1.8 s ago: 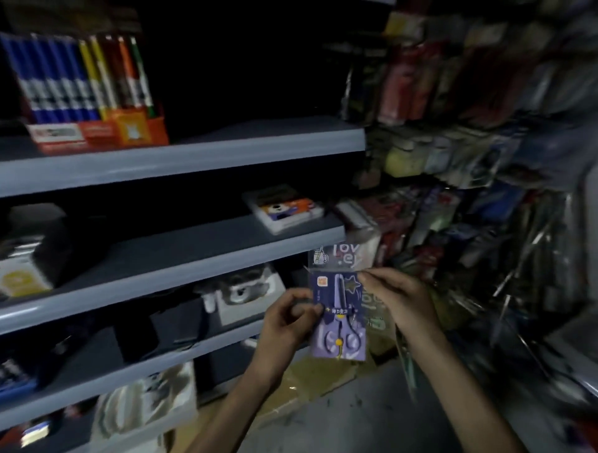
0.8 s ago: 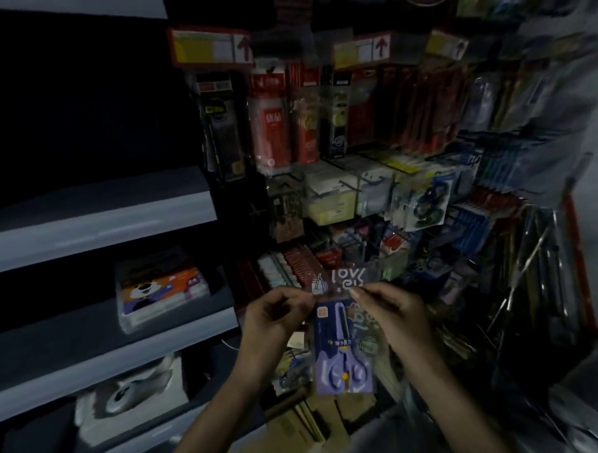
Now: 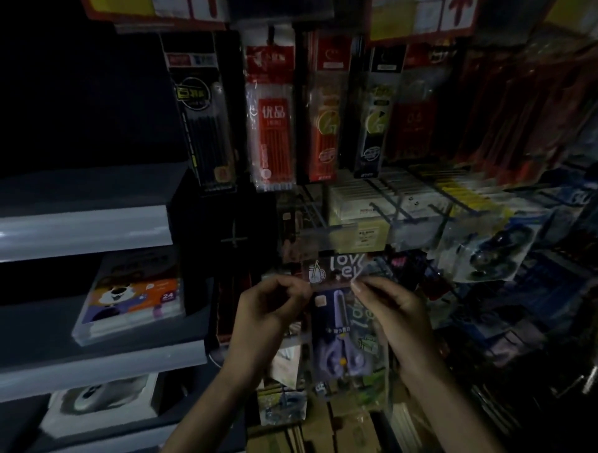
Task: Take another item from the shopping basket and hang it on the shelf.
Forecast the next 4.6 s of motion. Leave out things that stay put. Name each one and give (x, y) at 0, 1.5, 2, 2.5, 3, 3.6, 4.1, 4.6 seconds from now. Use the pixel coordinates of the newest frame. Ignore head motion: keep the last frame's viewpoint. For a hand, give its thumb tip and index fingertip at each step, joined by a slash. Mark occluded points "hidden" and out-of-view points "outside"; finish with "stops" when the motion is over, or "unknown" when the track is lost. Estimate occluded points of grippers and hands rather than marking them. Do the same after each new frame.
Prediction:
purple scissors pack: (340, 319) (333, 275) (323, 274) (322, 273) (325, 273) (327, 271) (322, 257) (314, 235)
teal scissors pack: (372, 344) (352, 283) (343, 284) (339, 281) (344, 297) (346, 344) (334, 324) (331, 305)
left hand: (304, 292)/(308, 294) (299, 249)/(307, 229) (299, 251)/(306, 231) (296, 284)/(300, 272) (299, 302)/(298, 297) (298, 314)/(300, 306) (295, 303)/(296, 287) (290, 283)/(291, 265)
right hand: (356, 285)/(355, 280) (342, 243)/(340, 244) (337, 242)/(335, 241) (335, 241)/(335, 240) (337, 252)/(337, 252) (343, 299)/(343, 286) (332, 284)/(336, 281) (323, 262)/(326, 266)

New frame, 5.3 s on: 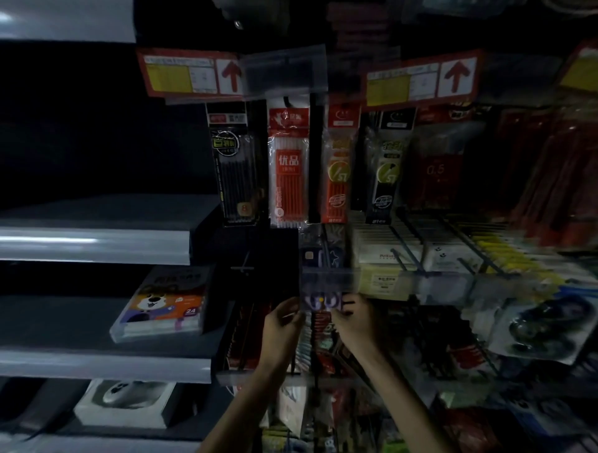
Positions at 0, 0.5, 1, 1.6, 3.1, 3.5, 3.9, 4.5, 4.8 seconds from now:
teal scissors pack: (335, 344) (333, 339) (338, 345) (377, 401) (334, 355) (329, 325) (327, 317) stops
left hand: (303, 313)/(306, 301) (306, 315)/(307, 302) (306, 321)/(300, 302) (363, 415)/(364, 423) (301, 287)/(305, 268) (300, 294)/(305, 270) (301, 293)/(306, 270) (305, 333)/(302, 316) (306, 340)/(304, 328)
right hand: (329, 307)/(336, 307) (331, 305)/(331, 297) (343, 311)/(342, 312) (387, 345)/(382, 345) (351, 314)/(348, 311) (346, 290)/(342, 291) (342, 284)/(338, 287) (344, 289)/(345, 286) (347, 320)/(356, 299)

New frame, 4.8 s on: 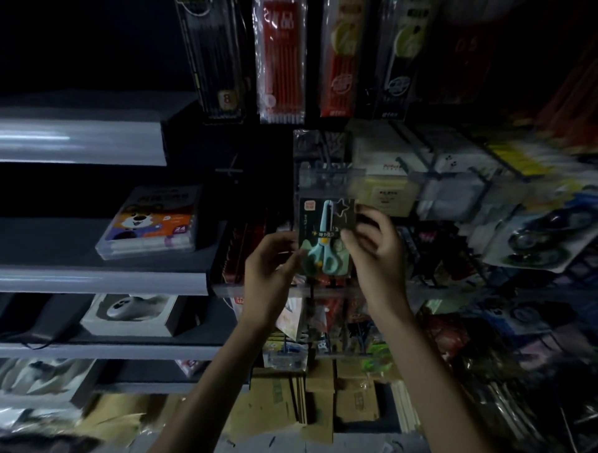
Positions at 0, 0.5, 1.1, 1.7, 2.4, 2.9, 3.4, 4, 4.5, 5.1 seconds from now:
teal scissors pack: (325, 226) (325, 224) (321, 196) (321, 187) (320, 181) (320, 180) (320, 180) hidden hidden hidden
left hand: (303, 252)/(301, 241) (299, 271)/(299, 258) (297, 247)/(298, 242) (301, 241)/(298, 231) (301, 238)/(300, 223) (301, 243)/(294, 225) (276, 321)/(279, 300) outside outside unknown
right hand: (345, 231)/(356, 211) (342, 268)/(350, 254) (334, 237)/(344, 232) (332, 230)/(341, 217) (326, 235)/(338, 214) (329, 246)/(340, 224) (313, 301)/(311, 281) outside outside outside

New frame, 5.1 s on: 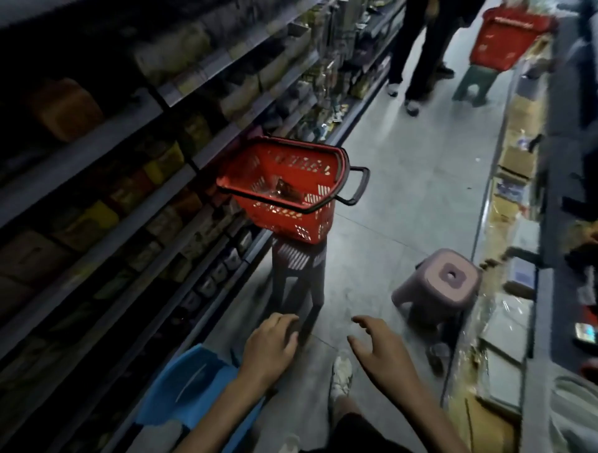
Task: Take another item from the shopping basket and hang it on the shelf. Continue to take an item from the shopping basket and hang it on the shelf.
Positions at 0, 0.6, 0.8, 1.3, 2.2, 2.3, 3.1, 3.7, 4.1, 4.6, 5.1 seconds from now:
teal scissors pack: hidden hidden hidden hidden hidden hidden (279, 175) (263, 172) (264, 174) (263, 168) (261, 168)
brown scissors pack: hidden hidden hidden hidden hidden hidden hidden hidden hidden (295, 199) (298, 154)
left hand: (294, 332)/(295, 316) (297, 226)/(292, 218) (293, 204)/(286, 195) (284, 199)/(278, 200) (281, 201)/(276, 200) (281, 201)/(276, 199) (279, 173)/(277, 170) (264, 175)/(264, 179) (265, 176)/(265, 182) (264, 171)/(263, 173) (258, 166)/(256, 164)
right hand: (349, 336)/(352, 317) (341, 213)/(337, 205) (330, 191)/(325, 185) (300, 192)/(298, 189) (296, 221)/(288, 217) (292, 216)/(290, 215) (282, 167)/(278, 174) (303, 213)/(305, 211) (299, 211)/(302, 207) (291, 191)/(295, 198) (298, 142)/(296, 143)

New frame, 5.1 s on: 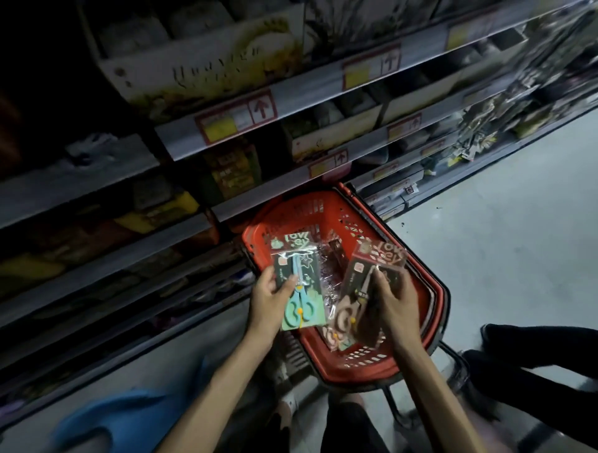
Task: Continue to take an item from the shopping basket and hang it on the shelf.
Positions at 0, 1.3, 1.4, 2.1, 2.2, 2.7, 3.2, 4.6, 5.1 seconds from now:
teal scissors pack: (298, 282) outside outside hidden hidden hidden hidden hidden hidden
brown scissors pack: (366, 292) outside outside hidden hidden hidden hidden hidden hidden
left hand: (295, 277)/(294, 270) outside outside unknown
right hand: (378, 272)/(375, 269) outside unknown

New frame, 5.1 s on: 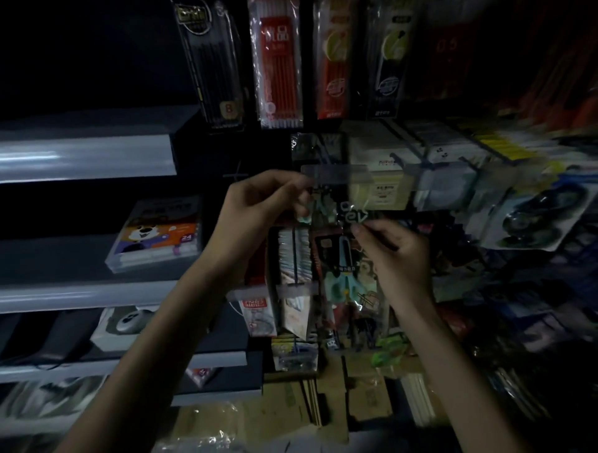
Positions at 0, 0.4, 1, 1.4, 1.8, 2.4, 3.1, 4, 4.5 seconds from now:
teal scissors pack: (346, 257) (337, 231) (326, 219) (327, 218) (327, 216) (329, 217) (325, 227) (322, 209) (322, 200)
brown scissors pack: (372, 294) (366, 262) (351, 242) (352, 239) (353, 236) (359, 251) (389, 284) (350, 283) (345, 266)
left hand: (297, 185)/(306, 190) (291, 174)/(308, 167) (292, 183)/(305, 165) (291, 186)/(302, 165) (291, 189)/(302, 173) (312, 237)/(309, 231) (305, 241)/(300, 234) (302, 243)/(300, 224) (301, 230)/(297, 217)
right hand: (357, 226)/(357, 227) (354, 201)/(350, 208) (343, 189)/(339, 196) (345, 190)/(342, 198) (344, 187)/(342, 191) (344, 187)/(345, 197) (385, 197)/(379, 193) (337, 230)/(344, 231) (333, 221)/(340, 221)

